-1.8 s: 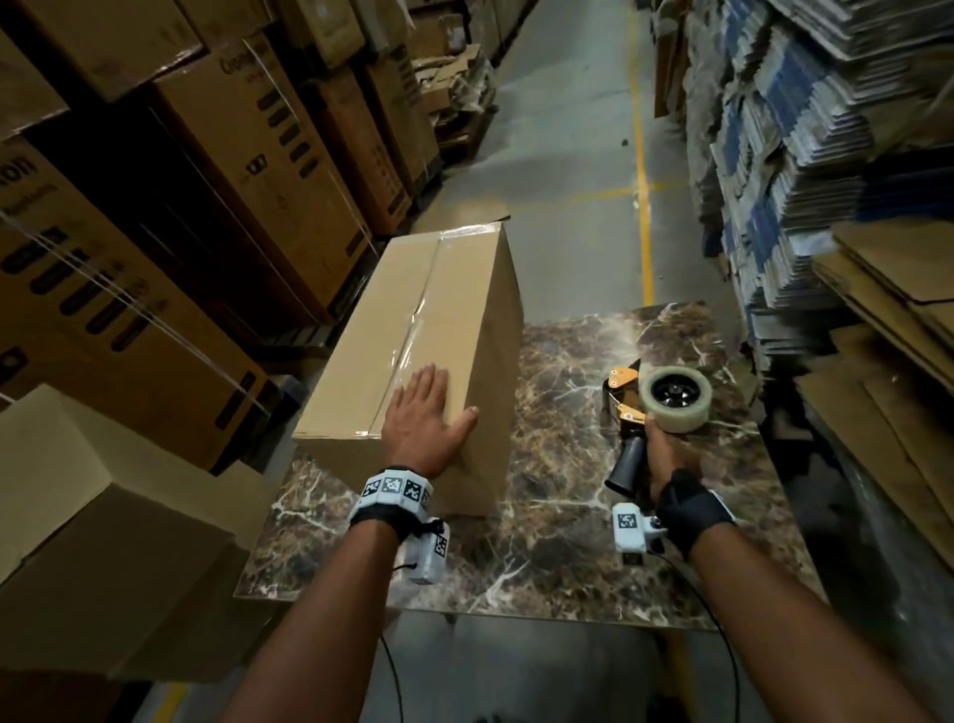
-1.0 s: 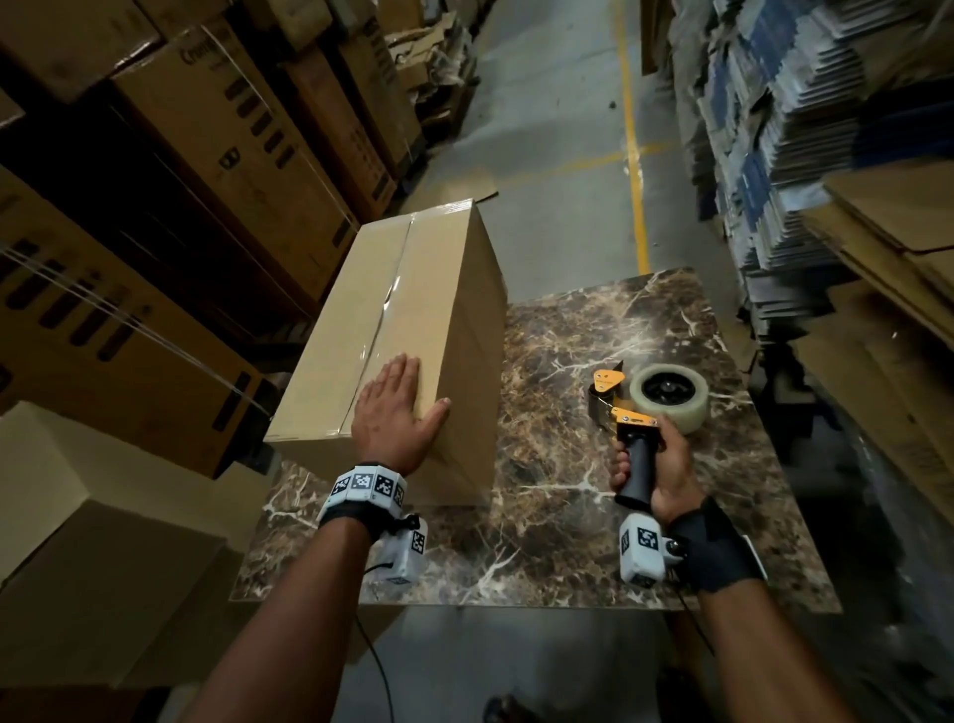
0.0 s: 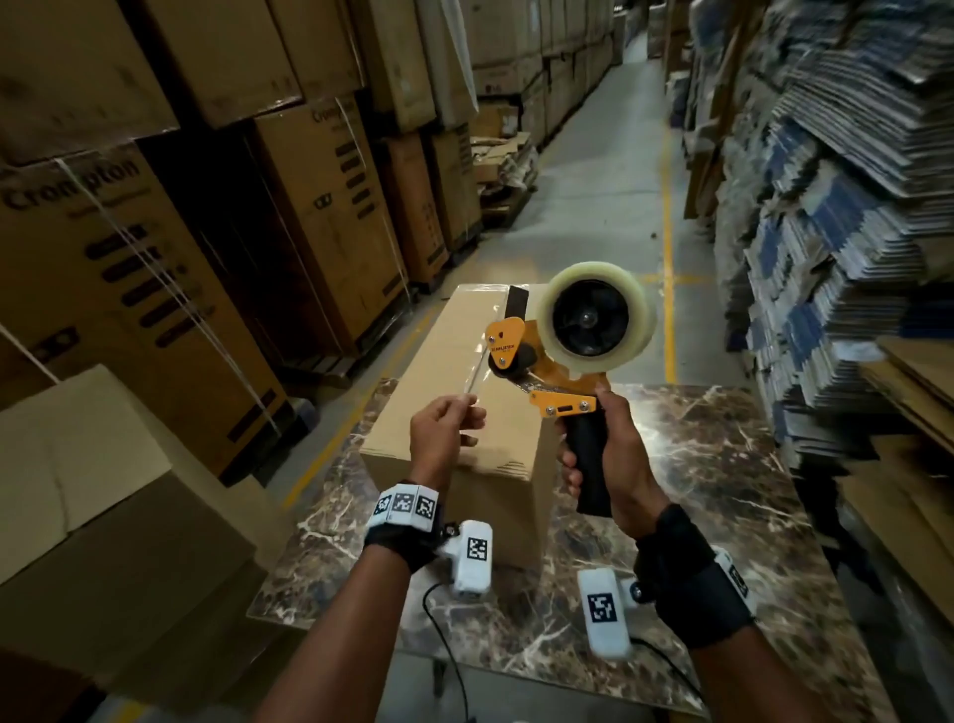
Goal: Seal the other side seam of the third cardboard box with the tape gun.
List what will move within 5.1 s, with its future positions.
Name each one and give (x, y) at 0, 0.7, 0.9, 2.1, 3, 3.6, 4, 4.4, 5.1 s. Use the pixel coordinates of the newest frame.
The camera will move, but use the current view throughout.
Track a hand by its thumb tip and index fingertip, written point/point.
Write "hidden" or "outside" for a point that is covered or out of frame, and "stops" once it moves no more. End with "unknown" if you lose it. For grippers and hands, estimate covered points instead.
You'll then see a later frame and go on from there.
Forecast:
orange tape gun with clear tape roll: (571, 362) (516, 358) (517, 355) (441, 386) (419, 424) (416, 430) (418, 435) (418, 438) (553, 450)
left hand: (463, 398)/(475, 402) (452, 360)/(466, 360) (441, 371)/(455, 363) (329, 409)/(315, 393) (354, 428)/(351, 411) (364, 437)/(365, 422) (355, 443)/(357, 447) (379, 436)/(377, 454) (383, 438)/(378, 444)
right hand: (601, 385)/(558, 437) (554, 382)/(506, 429) (554, 381)/(507, 430) (499, 392)/(505, 441) (489, 422)/(517, 462) (482, 422)/(515, 457) (483, 429)/(516, 464) (478, 430)/(517, 463) (609, 447)/(636, 489)

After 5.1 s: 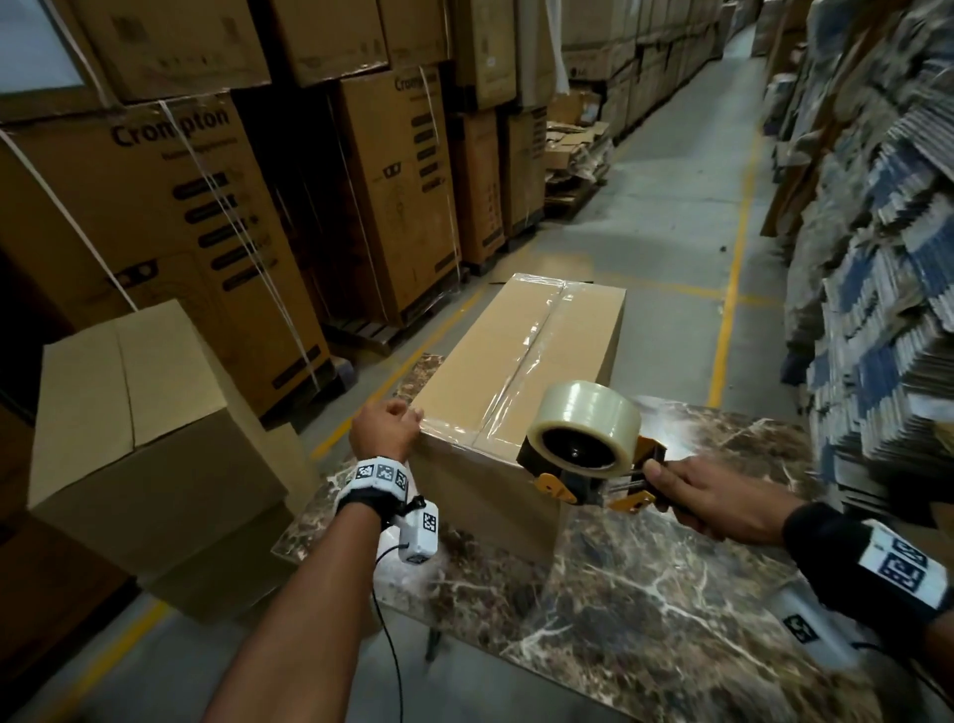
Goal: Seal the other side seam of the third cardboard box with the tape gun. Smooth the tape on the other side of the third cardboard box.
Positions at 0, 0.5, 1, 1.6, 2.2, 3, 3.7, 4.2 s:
orange tape gun with clear tape roll: (590, 456) (608, 462) (658, 486) (672, 461) (720, 482) (737, 500) (728, 503) (728, 503)
left hand: (421, 412)/(415, 417) (481, 448)/(432, 425) (494, 445)/(438, 424) (521, 435)/(467, 447) (525, 436)/(469, 452) (533, 438)/(466, 452) (532, 437)/(459, 449) (520, 440)/(459, 440)
right hand: (646, 463)/(666, 509) (663, 470)/(677, 516) (719, 496)/(723, 554) (705, 459)/(696, 533) (740, 486)/(733, 540) (736, 524)/(726, 526) (594, 465)/(608, 432) (594, 455)/(609, 430)

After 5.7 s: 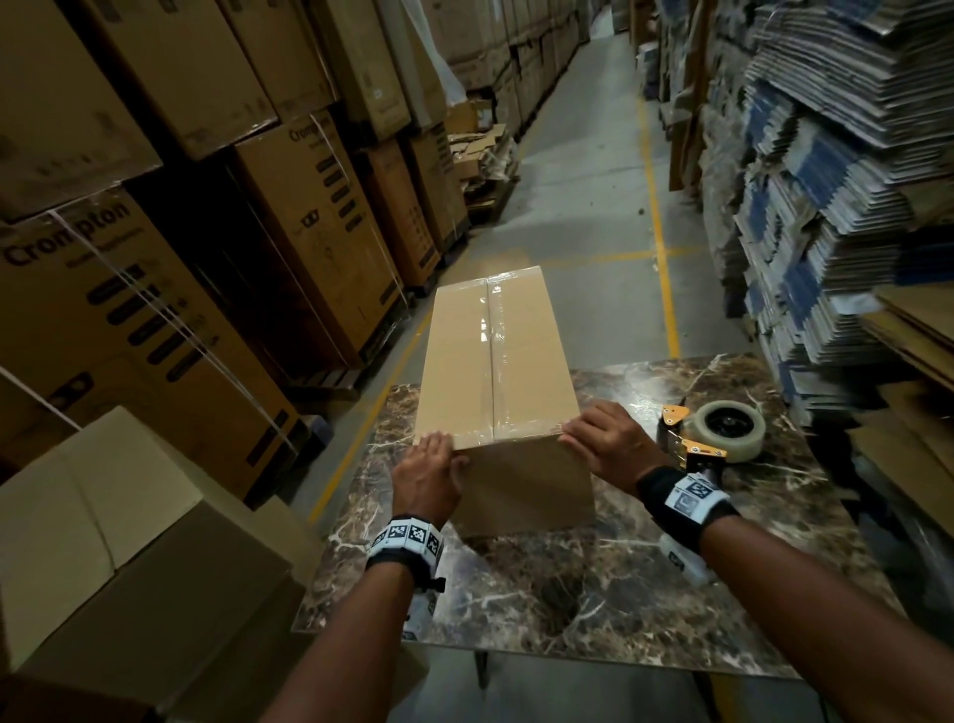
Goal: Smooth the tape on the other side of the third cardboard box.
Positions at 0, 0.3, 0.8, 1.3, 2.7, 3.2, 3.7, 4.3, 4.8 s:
left hand: (461, 472)/(449, 453) (511, 453)/(513, 441) (442, 458)/(445, 455) (416, 462)/(414, 446) (415, 436)/(425, 443) (426, 440)/(424, 449) stops
right hand: (565, 431)/(572, 430) (566, 433)/(573, 434) (565, 430)/(570, 434) (567, 432)/(572, 435) (564, 432)/(569, 433) (483, 452)/(482, 443) (457, 458)/(451, 451) (558, 435)/(559, 424) (569, 412)/(573, 399)

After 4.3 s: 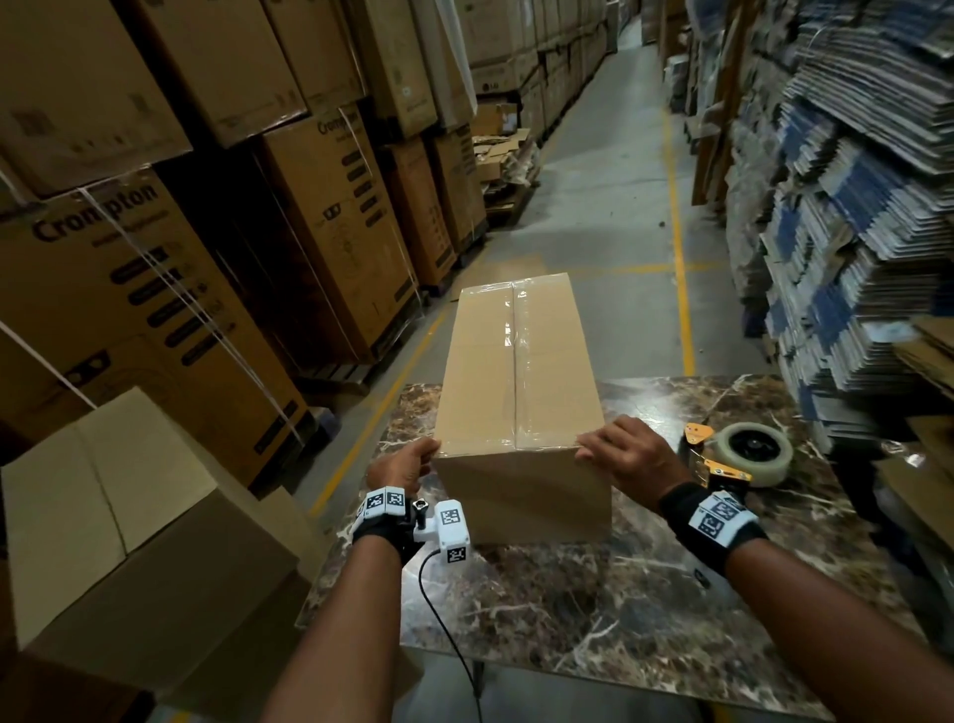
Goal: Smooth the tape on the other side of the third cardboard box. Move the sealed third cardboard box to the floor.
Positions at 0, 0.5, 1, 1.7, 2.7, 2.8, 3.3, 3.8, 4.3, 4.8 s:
taped brown cardboard box: (522, 401) (522, 401) (519, 414) (510, 454) (514, 445) (514, 455) (465, 489) (412, 548) outside outside
left hand: (439, 440)/(434, 449) (441, 443)/(437, 452) (437, 459)/(431, 460) (414, 439)/(392, 457) (449, 381)/(455, 395) (444, 398)/(449, 401) (369, 437)/(380, 432) (271, 536)/(297, 517) outside outside
right hand: (582, 448)/(584, 437) (596, 425)/(599, 412) (585, 439)/(601, 451) (586, 445)/(611, 460) (542, 384)/(547, 419) (538, 393)/(546, 427) (495, 434)/(502, 453) (454, 496)/(453, 484) outside/(374, 689) outside

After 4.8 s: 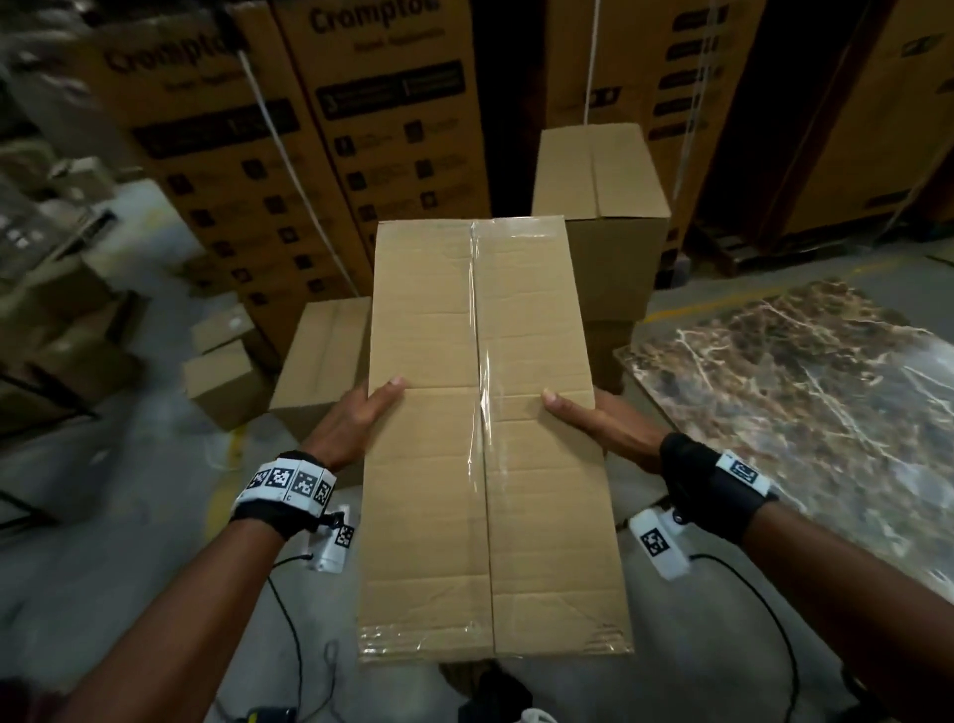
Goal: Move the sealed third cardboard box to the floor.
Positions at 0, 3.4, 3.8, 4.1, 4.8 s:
taped brown cardboard box: (486, 429) (295, 296) (283, 288) (288, 282) (288, 282)
left hand: (404, 375)/(413, 384) (270, 302)/(279, 295) (259, 280)/(259, 293) (308, 263)/(305, 271) (445, 153)/(447, 161)
right hand: (546, 392)/(544, 385) (318, 295)/(336, 286) (326, 299)/(325, 302) (345, 272)/(343, 271) (514, 148)/(519, 154)

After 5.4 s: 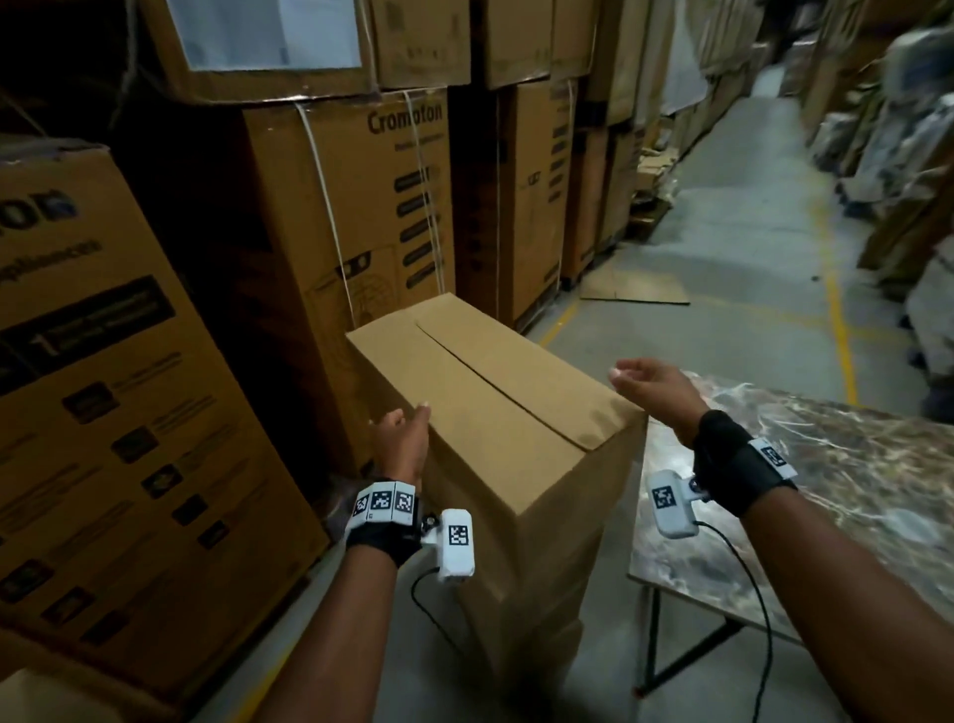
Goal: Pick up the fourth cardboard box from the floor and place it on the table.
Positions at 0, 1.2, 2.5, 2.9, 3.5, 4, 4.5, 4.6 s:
untaped brown cardboard box: (495, 417) (474, 462) (522, 363) (676, 375) (876, 487) (837, 468) (814, 466) (807, 465)
left hand: (425, 402)/(406, 411) (388, 401)/(357, 441) (452, 288)/(450, 287) (650, 275)/(639, 267) outside/(931, 364) (888, 364)/(870, 363) (903, 351)/(850, 345) (902, 363)/(845, 350)
right hand: (608, 372)/(615, 367) (541, 390)/(559, 425) (586, 297)/(575, 310) (828, 320)/(793, 338) outside outside outside outside

